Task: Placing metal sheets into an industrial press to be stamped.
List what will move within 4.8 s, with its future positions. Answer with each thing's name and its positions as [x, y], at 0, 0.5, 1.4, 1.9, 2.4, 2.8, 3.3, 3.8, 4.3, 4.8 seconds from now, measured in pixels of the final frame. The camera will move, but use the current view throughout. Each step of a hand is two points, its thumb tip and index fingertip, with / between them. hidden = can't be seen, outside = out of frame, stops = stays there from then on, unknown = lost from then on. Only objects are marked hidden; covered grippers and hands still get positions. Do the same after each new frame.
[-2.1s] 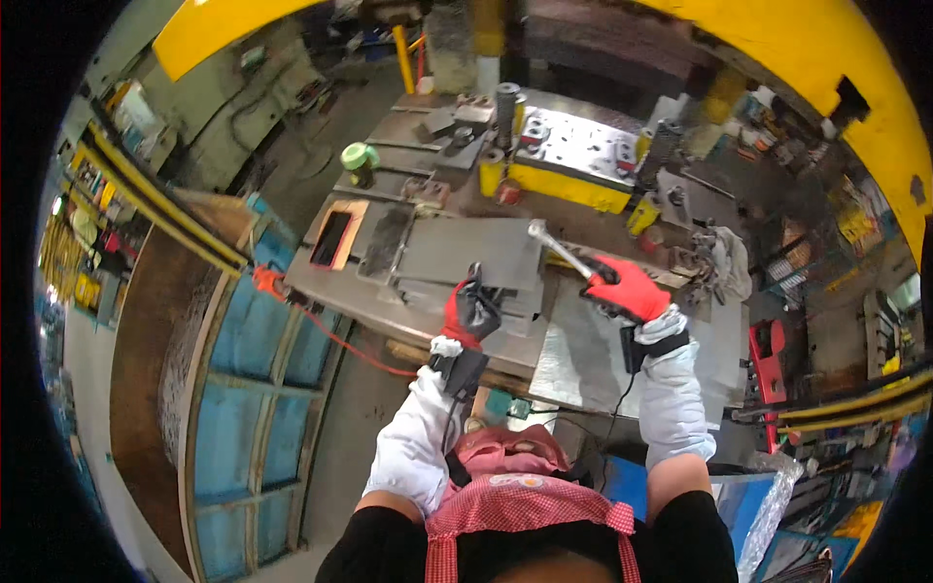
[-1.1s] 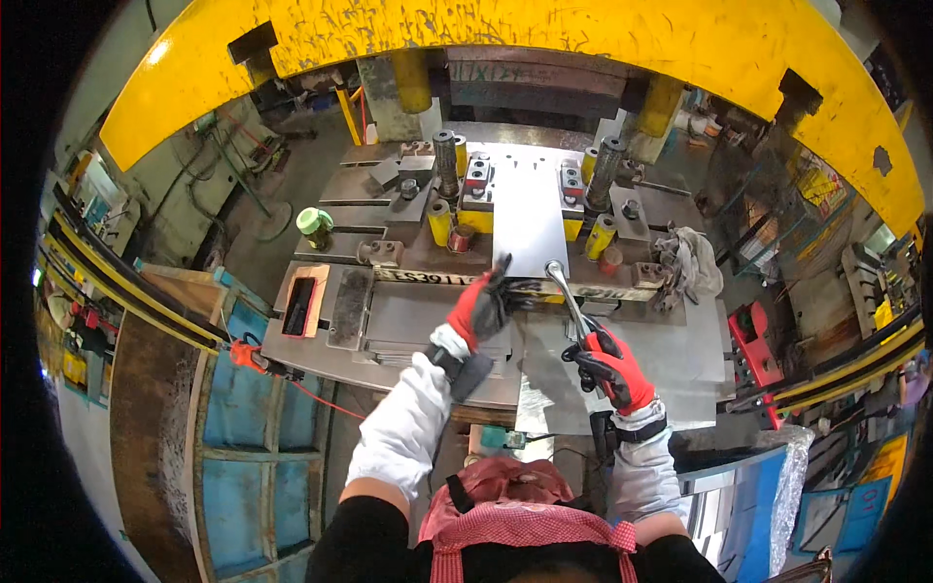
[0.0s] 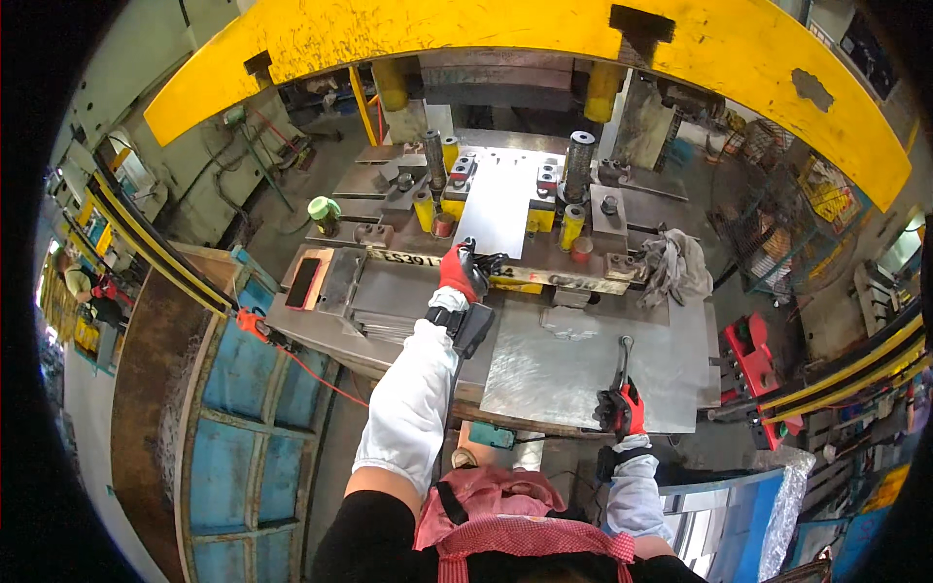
metal pickup tool with round head: [624, 373] [622, 371] [620, 370] [622, 369] [554, 243] [541, 197] [587, 349] [598, 366] [633, 369] [628, 370]
rectangular steel sheet: [499, 206] [494, 208] [495, 206] [495, 204] [492, 206] [496, 211] [499, 206] [469, 185] [497, 186] [497, 186]
left hand: [467, 235]/[479, 241] [475, 246]/[478, 245] [468, 264]/[462, 259] [475, 233]/[486, 237] [458, 240]/[472, 240] [466, 240]/[482, 242] [472, 242]/[481, 243] [455, 220]/[461, 223] [404, 341]/[403, 330] [416, 383]/[416, 360]
right hand: [614, 390]/[612, 389] [611, 391]/[617, 387] [607, 385]/[608, 385] [614, 392]/[617, 395] [554, 283]/[558, 264] [540, 223]/[539, 215] [586, 376]/[585, 371] [596, 398]/[595, 391] [627, 389]/[617, 396] [624, 391]/[618, 392]

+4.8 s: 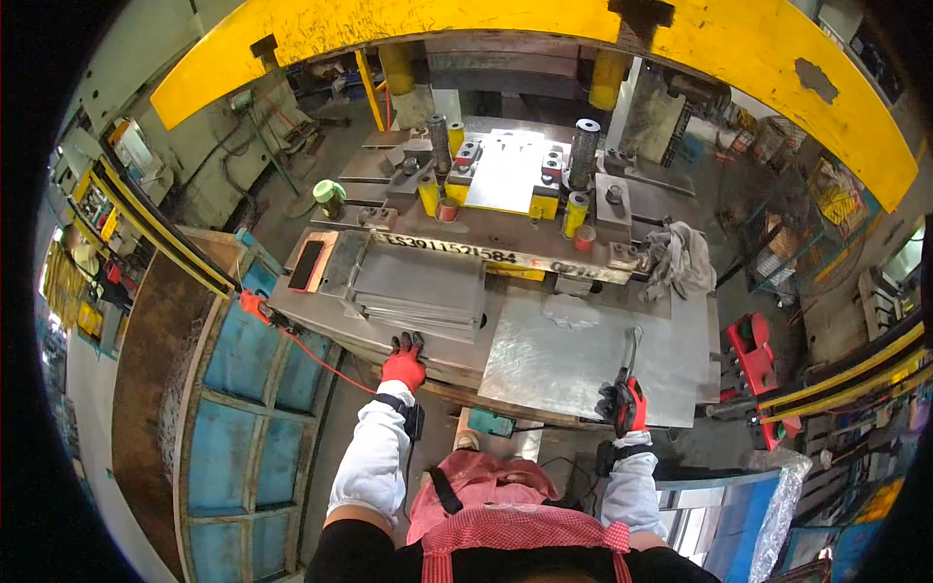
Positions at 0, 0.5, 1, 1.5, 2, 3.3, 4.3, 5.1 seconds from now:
metal pickup tool with round head: [631, 361] [634, 360] [634, 360] [635, 360] [637, 359] [596, 334] [542, 334] [535, 198]
rectangular steel sheet: [504, 172] [504, 172] [504, 172] [504, 172] [504, 172] [495, 172] [495, 320] [506, 191]
left hand: [420, 364]/[421, 342] [423, 362]/[421, 340] [418, 362]/[420, 336] [419, 358]/[423, 335] [421, 366]/[419, 339] [484, 207]/[484, 203] [464, 255]/[480, 250] [489, 233]/[512, 228]
right hand: [627, 383]/[621, 383] [625, 382]/[622, 382] [625, 384]/[623, 383] [627, 382]/[624, 383] [625, 384]/[621, 381] [599, 364]/[598, 359] [550, 390]/[552, 348] [531, 232]/[527, 219]

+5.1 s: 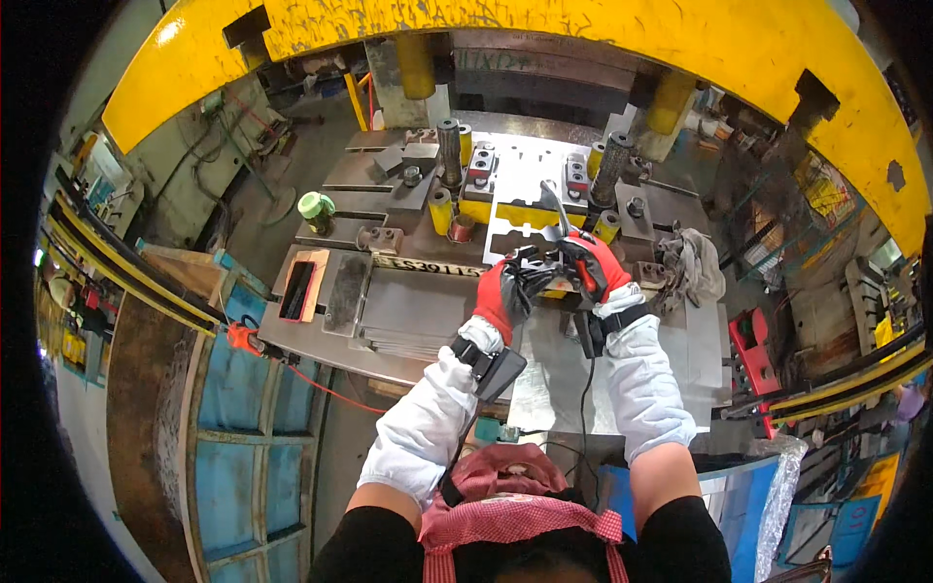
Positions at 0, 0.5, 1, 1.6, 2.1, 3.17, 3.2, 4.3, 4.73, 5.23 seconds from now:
metal pickup tool with round head: [561, 219] [651, 359] [658, 378] [658, 377] [661, 379] [637, 330] [627, 316] [614, 357] [535, 319] [516, 288]
rectangular steel sheet: [525, 208] [520, 204] [519, 204] [516, 201] hidden [527, 213] [527, 217] [216, 368] [166, 399] [166, 399]
left hand: [511, 258]/[535, 250] [505, 251]/[522, 249] [498, 248]/[516, 246] [506, 255]/[516, 251] [519, 272]/[524, 259] [502, 268]/[516, 267] [505, 277]/[522, 275] [199, 410]/[205, 401] [405, 436]/[413, 422] [429, 325]/[441, 315]
right hand: [558, 256]/[553, 241] [643, 387]/[643, 375] [648, 398]/[647, 393] [646, 397]/[646, 397] [649, 398]/[649, 395] [628, 382]/[634, 351] [621, 369]/[627, 335] [625, 386]/[620, 379] [564, 357]/[558, 337] [548, 325]/[538, 302]

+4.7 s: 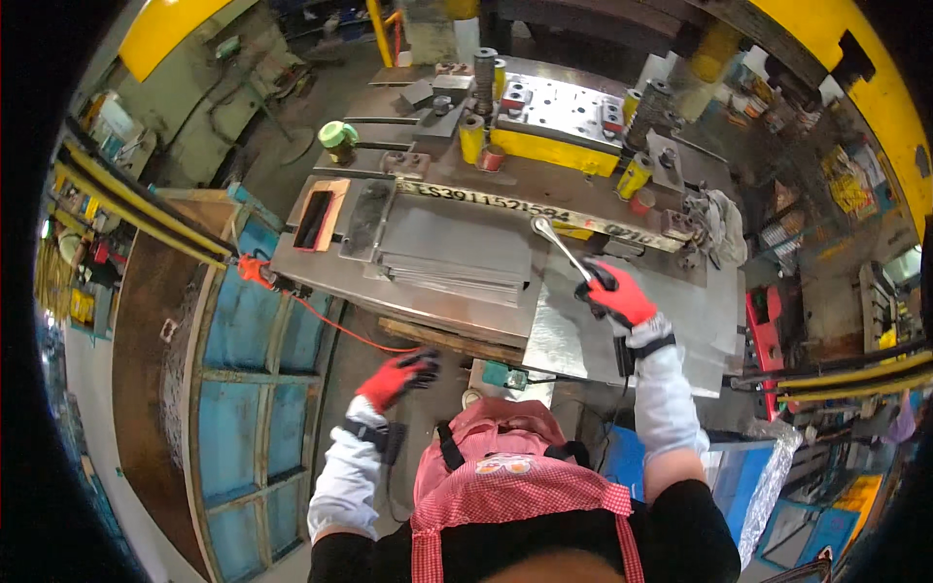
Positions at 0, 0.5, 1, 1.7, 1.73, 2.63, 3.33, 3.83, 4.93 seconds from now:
metal pickup tool with round head: [569, 255] [555, 218] [625, 304] [596, 232] [594, 231] [675, 337] [678, 336] [677, 334] [684, 341]
rectangular steel sheet: [459, 236] [458, 216] [557, 188] [565, 144] [564, 145] [554, 137] [554, 140] [553, 137] [572, 140]
left hand: [421, 367]/[430, 352] [459, 249]/[473, 240] [533, 206]/[541, 205] [533, 184]/[556, 188] [536, 182]/[559, 191] [537, 173]/[551, 181] [534, 171]/[544, 173] [535, 170]/[544, 175] [526, 170]/[538, 178]
right hand: [594, 297]/[589, 277] [585, 259]/[576, 235] [627, 359]/[623, 324] [615, 276]/[608, 274] [614, 276]/[608, 273] [666, 358]/[666, 354] [669, 357]/[669, 356] [668, 356]/[668, 354] [660, 356]/[660, 354]

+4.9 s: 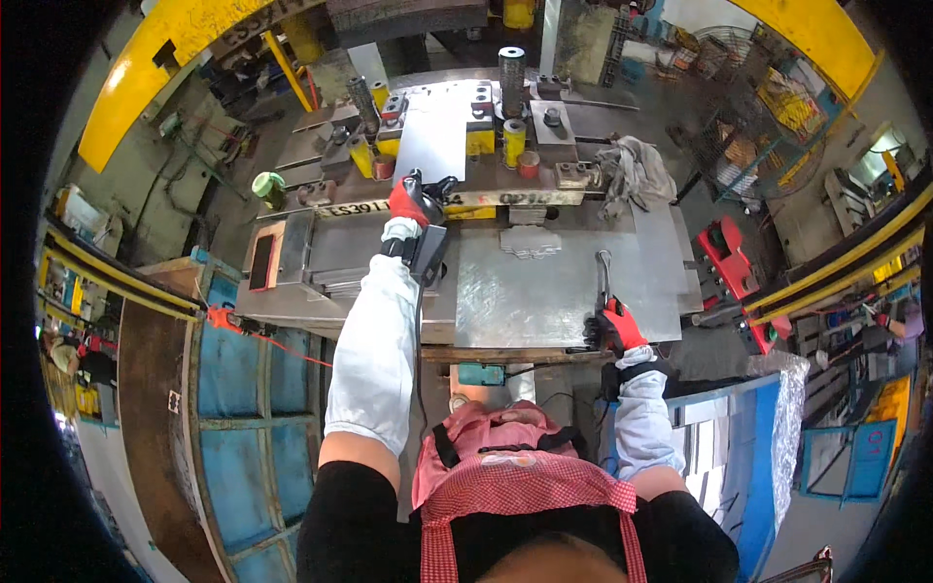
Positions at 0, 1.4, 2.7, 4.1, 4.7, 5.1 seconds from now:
metal pickup tool with round head: [606, 284] [543, 263] [602, 277] stops
rectangular steel sheet: [433, 134] [405, 132] [417, 117] stops
left hand: [388, 177]/[403, 179] [402, 171]/[423, 175] [382, 343]/[368, 313] [378, 340]/[368, 314] [373, 338]/[363, 316] [377, 344]/[364, 317]
right hand: [586, 306]/[587, 305] [552, 294]/[549, 281] [597, 303]/[597, 305] [596, 302]/[595, 302] [593, 303]/[594, 304] [587, 311]/[593, 288]

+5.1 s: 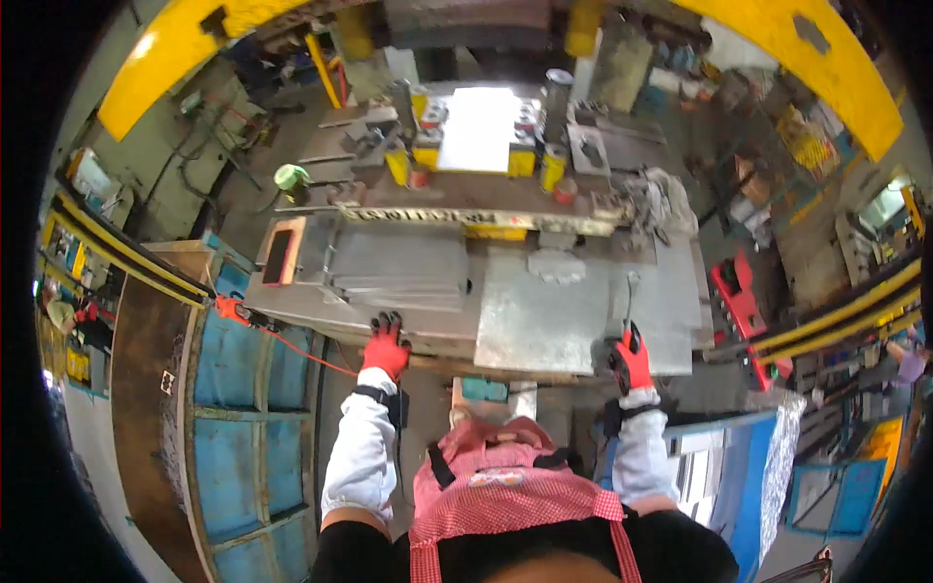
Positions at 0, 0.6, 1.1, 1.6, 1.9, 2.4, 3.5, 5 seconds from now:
metal pickup tool with round head: [630, 306] [508, 131] [596, 284] [533, 287] [517, 308] [523, 155] [614, 313] [613, 315]
rectangular steel sheet: [478, 131] [478, 131] [451, 131] [436, 289] [472, 302] [485, 151] [469, 146] hidden
left hand: [403, 348]/[393, 320] [477, 189]/[495, 191] [426, 199]/[428, 190] [396, 245]/[407, 237] [434, 244]/[449, 237] [446, 217]/[478, 216] [449, 186]/[466, 176] [452, 188]/[469, 181]
right hand: [613, 342]/[620, 321] [512, 144]/[511, 143] [595, 324]/[598, 300] [560, 338]/[560, 288] [543, 362]/[533, 312] [531, 183]/[527, 183] [603, 338]/[606, 324] [605, 336]/[603, 334]

